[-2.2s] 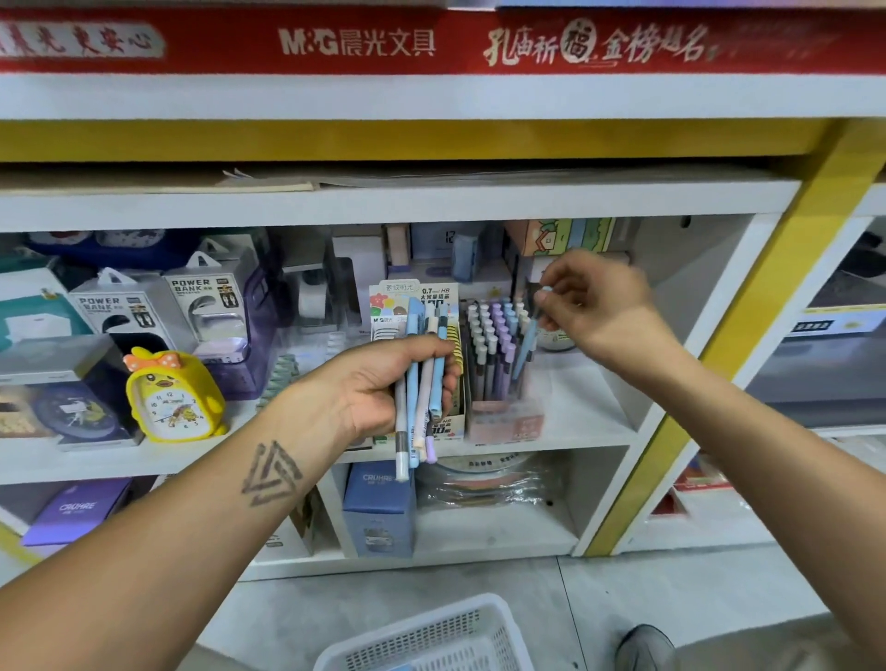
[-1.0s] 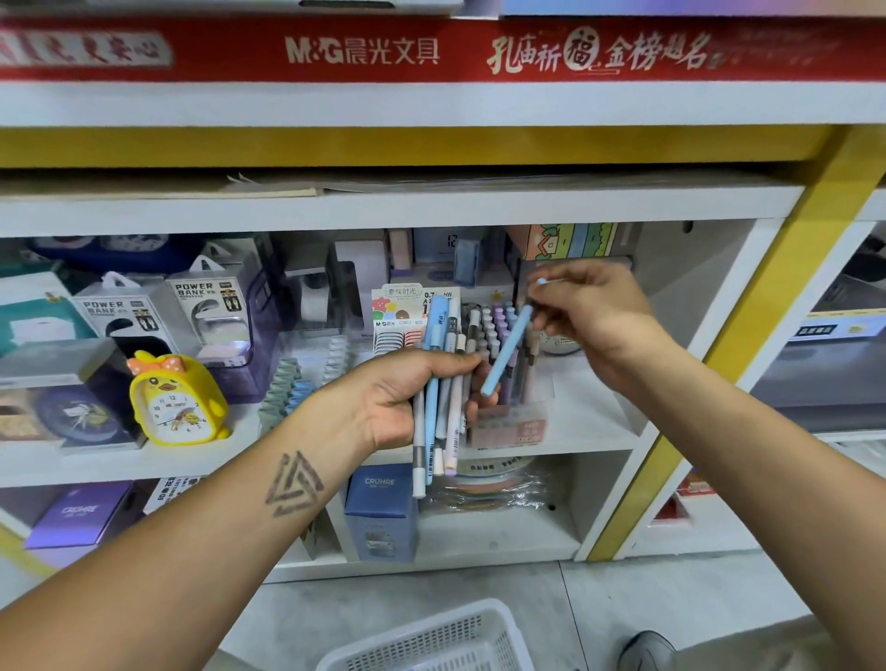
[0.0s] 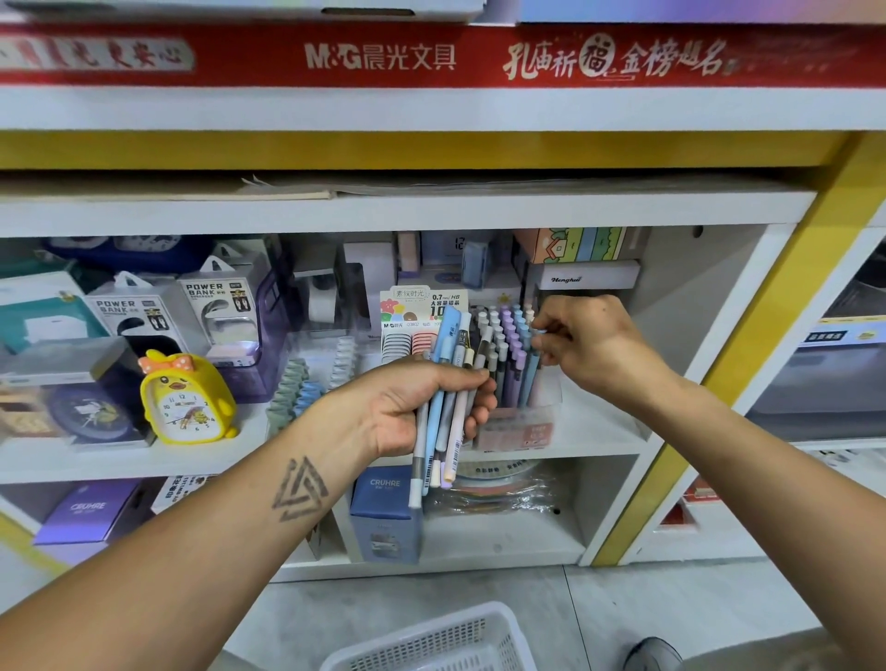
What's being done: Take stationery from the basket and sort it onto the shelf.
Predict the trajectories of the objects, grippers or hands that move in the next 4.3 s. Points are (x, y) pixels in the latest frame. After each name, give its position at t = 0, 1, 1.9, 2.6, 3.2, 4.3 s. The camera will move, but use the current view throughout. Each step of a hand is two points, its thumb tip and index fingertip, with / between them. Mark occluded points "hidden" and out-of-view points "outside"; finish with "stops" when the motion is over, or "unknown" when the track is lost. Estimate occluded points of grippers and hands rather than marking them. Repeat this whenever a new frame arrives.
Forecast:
bunch of pastel pens: (444, 404) (427, 431) (321, 390) (201, 414) (186, 426) (379, 402)
blue pencil lead case: (448, 333) (482, 307) (397, 349) (330, 341) (307, 376) hidden
left hand: (487, 386)/(496, 399) (483, 412)/(483, 416) (366, 364)/(367, 366) (229, 369)/(234, 369) (213, 380)/(227, 382) (408, 369)/(422, 368)
right hand: (538, 337)/(539, 340) (498, 278)/(494, 278) (414, 366)/(402, 329) (341, 323)/(333, 315) (308, 372)/(301, 363) (508, 284)/(512, 282)

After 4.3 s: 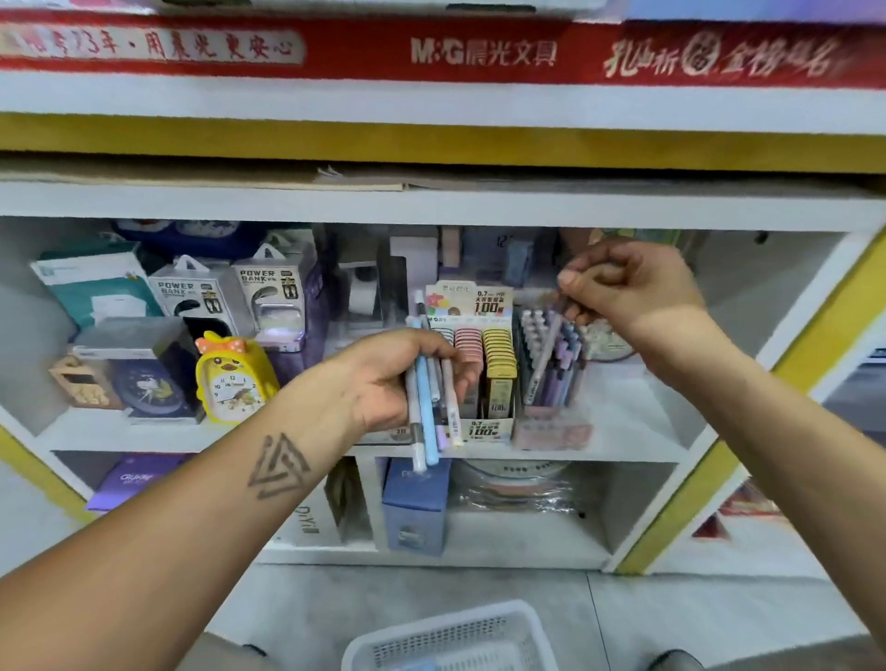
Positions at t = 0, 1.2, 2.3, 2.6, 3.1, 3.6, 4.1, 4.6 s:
bunch of pastel pens: (429, 394) (458, 390) (495, 384) (482, 381) (499, 394) (510, 415) (482, 392) (476, 393)
grey pen with white cap: (547, 346) (547, 384) hidden hidden hidden hidden hidden hidden
pale pink pen: (450, 398) (488, 393) (544, 376) (615, 359) (593, 389) hidden hidden hidden
grey pen with white cap: hidden hidden hidden hidden (525, 365) (555, 378) (584, 363) (552, 382)
grey pen with white cap: hidden hidden hidden hidden (515, 376) (540, 382) (499, 368) (498, 367)
purple pen: hidden (458, 397) (501, 395) (488, 381) (506, 391) (524, 411) (493, 387) (488, 388)
pale pink pen: hidden hidden hidden hidden (496, 400) (511, 425) (485, 392) (478, 393)
light blue pen: (426, 404) (448, 400) (491, 401) (475, 389) (487, 406) (499, 428) (476, 400) (469, 399)
left hand: (459, 363)/(472, 363) (497, 374)/(507, 364) (540, 367)/(556, 356) (518, 365)/(531, 358) (540, 377)/(553, 370) (557, 393)/(586, 390) (507, 373)/(522, 366) (505, 375)/(519, 369)
right hand: (565, 284)/(570, 281) (547, 357)/(551, 356) (569, 316)/(569, 318) (621, 319)/(627, 305) (594, 365)/(594, 370) (576, 317)/(576, 305) (591, 325)/(592, 313) (562, 347)/(562, 348)

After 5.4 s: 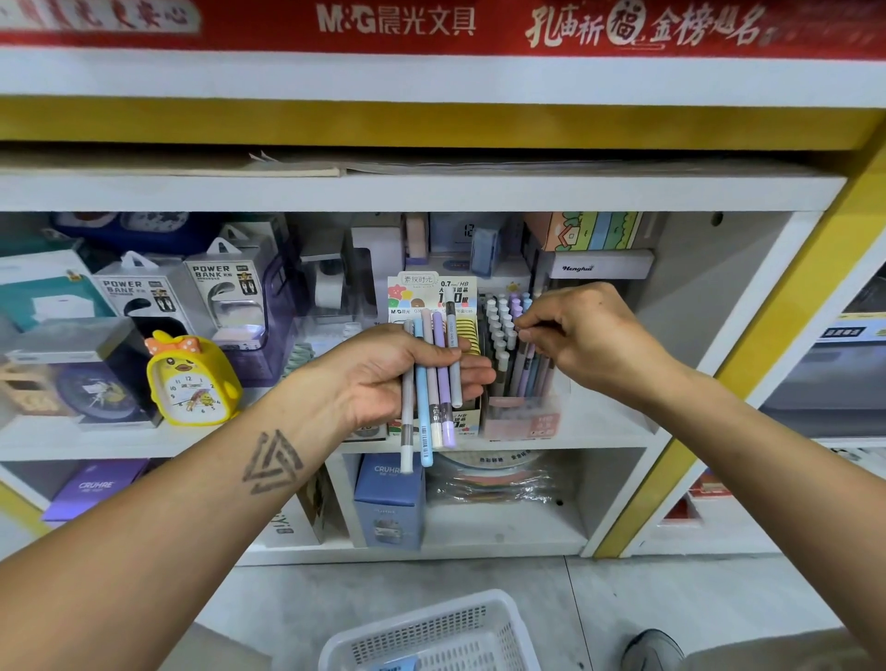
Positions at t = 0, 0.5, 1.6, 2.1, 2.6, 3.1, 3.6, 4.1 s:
bunch of pastel pens: (429, 385) (422, 386) (425, 388) (436, 396) (430, 385) (433, 391) (445, 402) (446, 412)
grey pen with white cap: (454, 357) (447, 355) (450, 359) (467, 367) (538, 338) (516, 375) hidden hidden
purple pen: (443, 379) (436, 377) (438, 381) (452, 390) (447, 374) (452, 379) (472, 392) (510, 378)
pale pink pen: (433, 386) (426, 384) (427, 386) (441, 391) (437, 380) (441, 384) (456, 396) (465, 401)
light blue pen: (422, 392) (416, 390) (418, 394) (429, 401) (426, 388) (431, 393) (441, 409) (447, 413)
left hand: (460, 367)/(476, 356) (455, 365)/(471, 354) (459, 370)/(475, 357) (474, 378)/(493, 368) (465, 356)/(481, 349) (461, 364)/(474, 361) (487, 382)/(511, 378) (495, 389)/(519, 383)
right hand: (521, 327)/(516, 326) (521, 323)/(517, 325) (522, 331)/(518, 334) (506, 344)/(505, 346) (569, 274)/(572, 266) (520, 349)/(529, 346) (507, 323)/(504, 318) (523, 320)/(524, 310)

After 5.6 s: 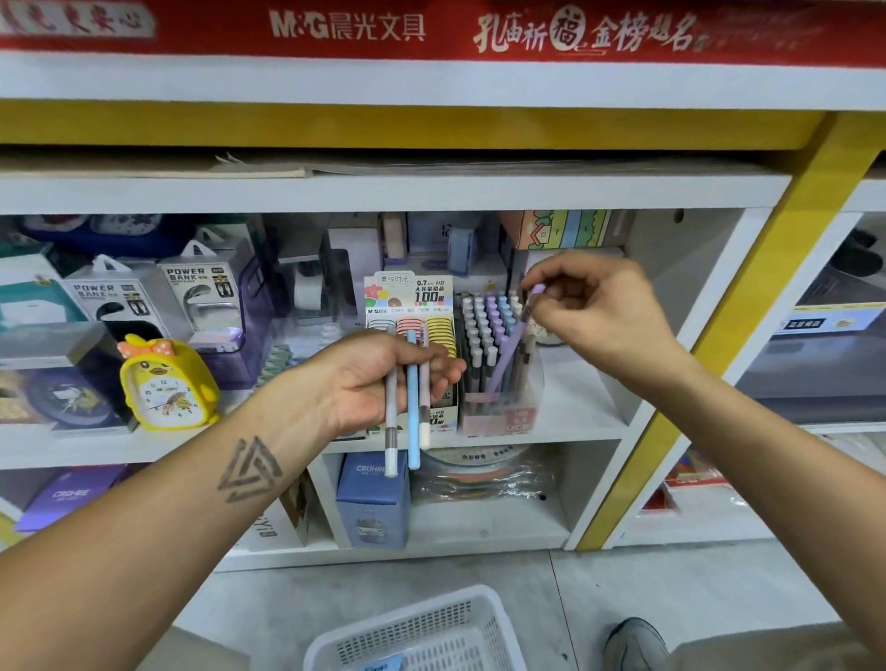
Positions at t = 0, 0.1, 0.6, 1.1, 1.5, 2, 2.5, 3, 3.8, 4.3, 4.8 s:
bunch of pastel pens: (410, 401) (411, 402) (420, 407) (433, 397) (430, 361) (416, 383) (431, 371) (441, 368) (410, 402) (428, 372) (440, 356)
purple pen: (512, 343) (516, 342) (505, 362) (501, 379) hidden hidden hidden hidden hidden hidden hidden
pale pink pen: (424, 387) (426, 388) (440, 396) (454, 383) (461, 313) (539, 330) (532, 375) hidden hidden hidden hidden
light blue pen: (413, 401) (414, 402) (424, 408) (437, 400) (444, 350) (427, 378) (454, 360) (466, 359) (528, 345) (519, 359) (514, 371)
left hand: (432, 364)/(450, 363) (434, 364)/(451, 362) (454, 372)/(468, 372) (465, 359)/(485, 358) (439, 305)/(454, 303) (433, 321)/(450, 321) (447, 325)/(451, 323) (467, 321)/(477, 316) (446, 300)/(450, 324) (435, 303)/(441, 317) (435, 290)/(445, 298)
right hand: (537, 300)/(522, 293) (535, 303)/(518, 295) (514, 339)/(499, 335) (507, 355)/(497, 349) (486, 339)/(487, 325) (574, 276)/(569, 269) (531, 355)/(539, 350) (506, 307)/(504, 315) (544, 302)/(530, 290) (533, 324)/(521, 328) (522, 342)/(520, 342)

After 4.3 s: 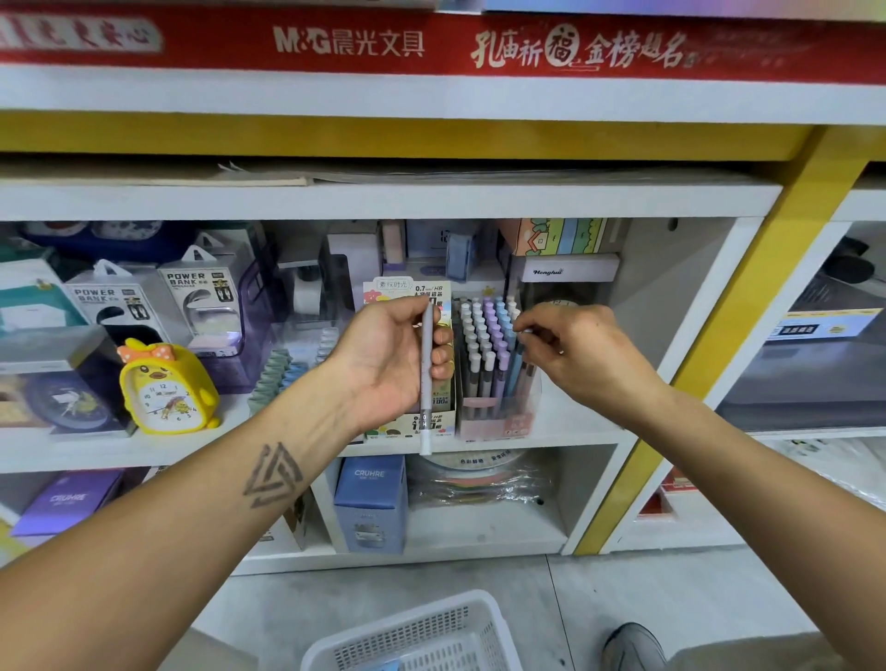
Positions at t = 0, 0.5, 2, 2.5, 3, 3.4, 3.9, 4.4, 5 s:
bunch of pastel pens: (426, 376) (438, 361) hidden hidden hidden hidden hidden hidden hidden
left hand: (433, 308)/(439, 322) (434, 296)/(443, 304) (468, 389)/(505, 333) (445, 459)/(459, 435) outside outside outside outside outside
right hand: (529, 329)/(518, 334) (519, 347)/(517, 347) (515, 359)/(519, 362) (484, 453)/(472, 445) outside outside outside outside outside

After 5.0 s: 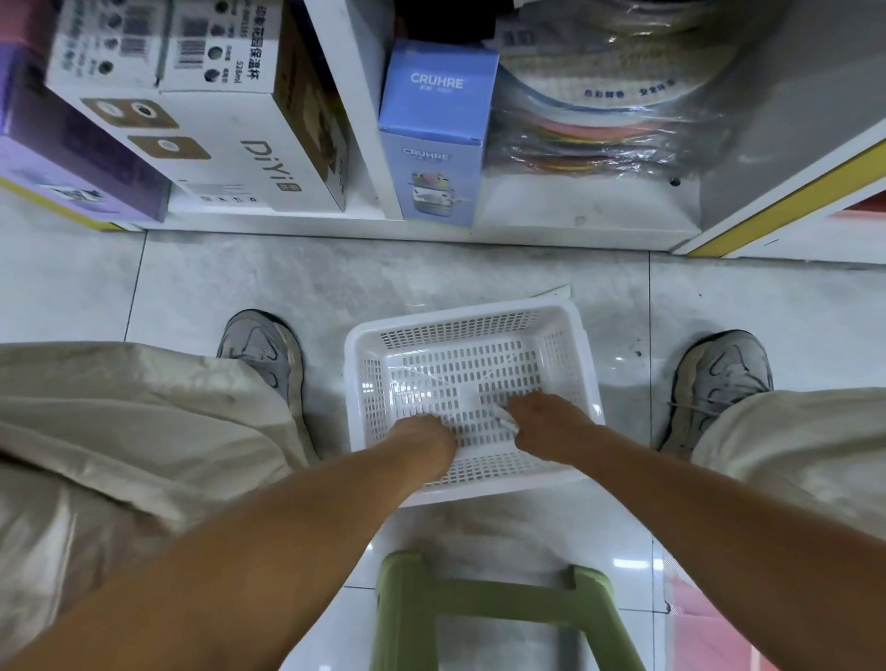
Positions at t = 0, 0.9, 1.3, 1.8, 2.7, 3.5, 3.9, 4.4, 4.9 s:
green pencil lead case: (558, 292) (558, 292) (558, 292) (553, 305) hidden outside outside hidden hidden
bunch of pastel lead cases: hidden (477, 397) (479, 386) (481, 375) outside hidden outside outside outside
white pencil lead case: hidden (512, 371) (505, 376) (496, 384) outside hidden hidden hidden hidden
left hand: (419, 459)/(418, 449) (498, 361)/(504, 374) (501, 361)/(501, 371) (509, 353)/(514, 365) unknown
right hand: (526, 428)/(515, 418) (504, 400)/(495, 390) (538, 347)/(521, 346) (558, 308)/(554, 302) unknown

